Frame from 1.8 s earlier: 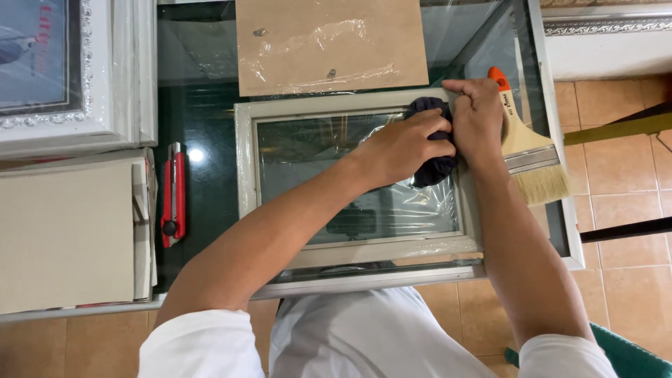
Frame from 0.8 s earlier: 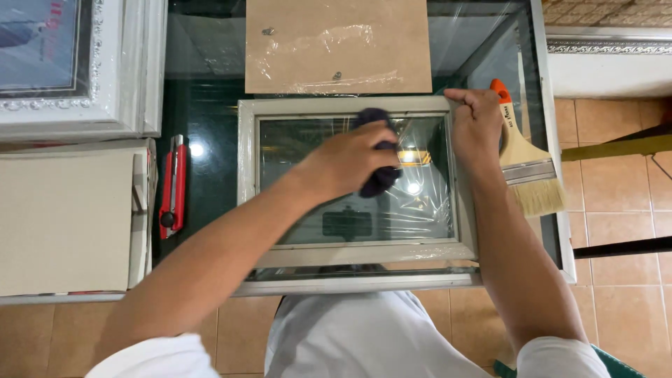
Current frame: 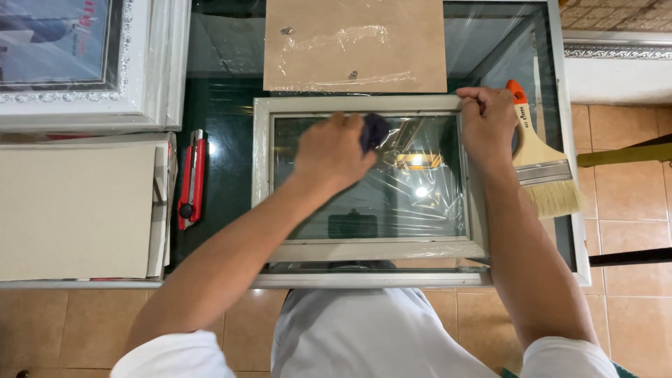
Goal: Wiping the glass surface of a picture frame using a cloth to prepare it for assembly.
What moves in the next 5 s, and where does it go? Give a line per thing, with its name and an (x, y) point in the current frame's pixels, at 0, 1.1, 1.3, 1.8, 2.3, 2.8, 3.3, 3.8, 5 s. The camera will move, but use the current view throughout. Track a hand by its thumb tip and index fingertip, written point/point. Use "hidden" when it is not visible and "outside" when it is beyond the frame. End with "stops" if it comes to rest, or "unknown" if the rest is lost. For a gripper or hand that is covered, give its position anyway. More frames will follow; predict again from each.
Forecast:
dark navy cloth: (368, 136) (414, 143) (306, 132) (362, 124) (458, 131) (459, 189) (376, 192) (444, 188) (338, 140)
left hand: (371, 154)/(352, 132) (421, 159)/(414, 141) (314, 145)/(300, 126) (377, 144)/(351, 116) (457, 152)/(447, 127) (445, 202)/(458, 186) (357, 200)/(380, 203) (435, 212)/(447, 188) (348, 161)/(342, 135)
right hand: (466, 102)/(458, 95) (461, 104)/(460, 93) (461, 103)/(462, 94) (469, 104)/(465, 94) (487, 111)/(468, 92) (487, 108)/(468, 92) (482, 108)/(466, 94) stops

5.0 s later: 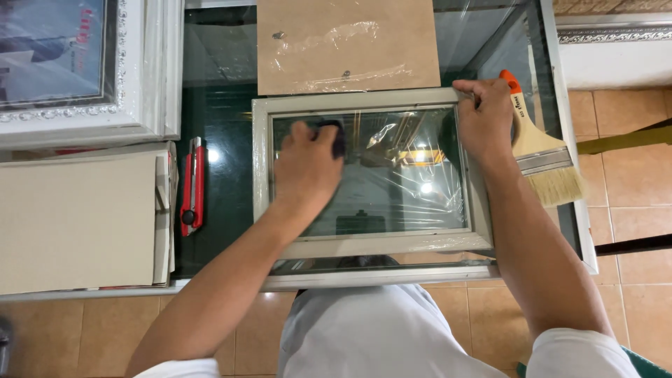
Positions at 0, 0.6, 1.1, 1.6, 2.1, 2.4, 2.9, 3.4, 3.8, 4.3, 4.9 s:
dark navy cloth: (329, 140) (365, 136) (323, 138) (407, 131) (265, 122) (280, 227) (317, 179) (408, 131) (291, 148) (293, 149) (414, 135)
left hand: (340, 160)/(333, 134) (353, 117)/(367, 124) (245, 116)/(242, 113) (245, 113)/(239, 104) (243, 113)/(239, 103) (245, 115)/(240, 105) (243, 113)/(237, 103) (245, 114)/(237, 104) (242, 113)/(234, 103) (247, 114)/(239, 104) (246, 114)/(241, 105)
right hand: (467, 104)/(453, 88) (360, 161)/(371, 123) (315, 166)/(317, 134) (398, 156)/(402, 125) (274, 156)/(259, 128) (308, 249)/(278, 237) (311, 204)/(309, 186) (397, 151)/(408, 130) (292, 171)/(289, 144) (294, 176)/(287, 145) (403, 156)/(420, 138)

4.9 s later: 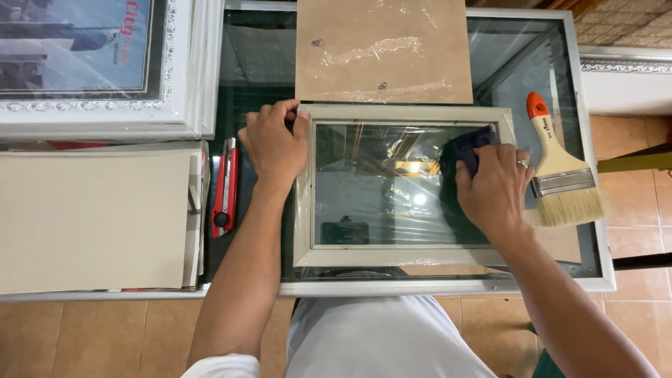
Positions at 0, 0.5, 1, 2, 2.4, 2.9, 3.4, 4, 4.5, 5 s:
dark navy cloth: (471, 149) (372, 149) (325, 141) (442, 150) (328, 148) (365, 142) (476, 142) (324, 184) (453, 213) (332, 195)
right hand: (459, 168)/(477, 152) (371, 175)/(370, 147) (316, 178)/(319, 143) (438, 173)/(444, 145) (304, 184)/(312, 149) (354, 169)/(366, 140) (460, 168)/(474, 142) (341, 203)/(320, 188) (456, 218)/(455, 224) (338, 198)/(340, 193)

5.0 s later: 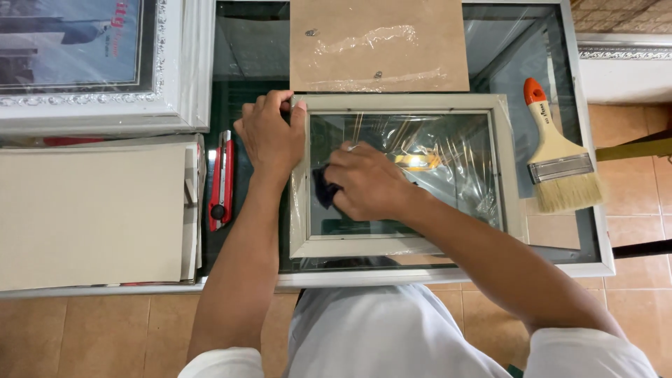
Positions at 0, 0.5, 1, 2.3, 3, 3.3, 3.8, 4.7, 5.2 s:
dark navy cloth: (328, 186) (354, 144) (472, 132) (383, 154) (395, 179) (317, 143) (367, 122) (492, 119) (498, 173)
left hand: (303, 107)/(292, 99) (301, 105)/(292, 97) (302, 106)/(293, 98) (351, 146)/(354, 104) (390, 180)/(401, 148) (322, 132)/(311, 120) (379, 141)/(363, 122) (484, 136)/(477, 128) (485, 191)/(484, 180)
right hand: (333, 189)/(336, 184) (339, 158)/(348, 145) (459, 151)/(466, 132) (390, 146)/(389, 127) (410, 151)/(435, 111) (473, 111)/(490, 77) (493, 110)/(491, 88) (513, 112)/(502, 97) (516, 113)/(504, 98)

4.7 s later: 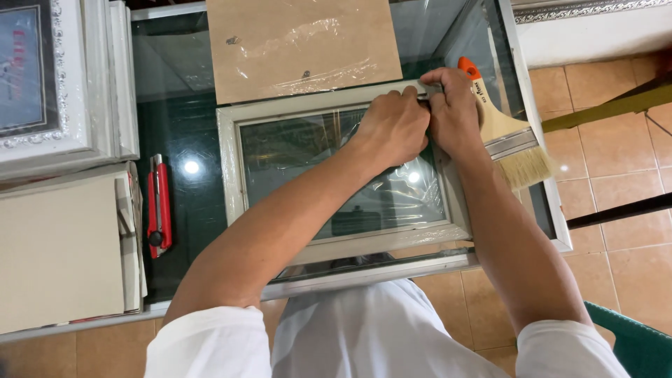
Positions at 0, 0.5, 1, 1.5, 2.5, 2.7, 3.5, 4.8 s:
dark navy cloth: (420, 108) (432, 163) (433, 206) (321, 219) (379, 156) (401, 139) (388, 130) (320, 135)
left hand: (415, 126)/(408, 119) (422, 183)/(419, 172) (415, 217)/(438, 219) (307, 235)/(329, 230) (300, 154)/(306, 151) (215, 126)/(210, 118) stops
right hand: (438, 98)/(424, 84) (440, 99)/(426, 85) (436, 99)/(426, 87) (433, 99)/(424, 86) (373, 153)/(380, 118) (402, 146)/(413, 126) (388, 140)/(398, 124) (328, 147)/(322, 137)

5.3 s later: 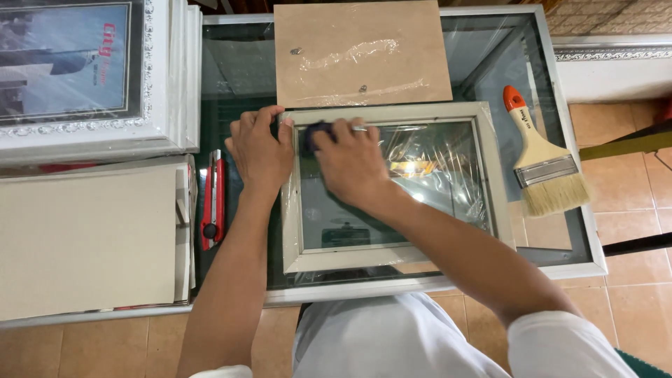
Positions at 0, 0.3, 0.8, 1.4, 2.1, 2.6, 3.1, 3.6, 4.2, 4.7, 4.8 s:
dark navy cloth: (318, 139) (400, 138) (304, 136) (433, 147) (458, 154) (371, 193) (357, 182) (456, 149) (314, 226) (422, 215) (362, 218)
left hand: (288, 122)/(282, 114) (289, 123)/(284, 115) (287, 123)/(282, 115) (287, 121)/(283, 114) (288, 119)/(284, 110) (299, 124)/(283, 112) (301, 126)/(284, 110) (302, 124)/(283, 110) (290, 120)/(282, 115) (298, 122)/(281, 115) (298, 122)/(280, 115)
right hand: (326, 153)/(324, 140) (405, 152)/(404, 137) (310, 147)/(302, 134) (429, 163)/(429, 140) (449, 174)/(446, 149) (375, 211)/(361, 187) (359, 202)/(344, 176) (446, 165)/(450, 144) (325, 233)/(308, 227) (427, 233)/(418, 223) (366, 231)/(359, 219)

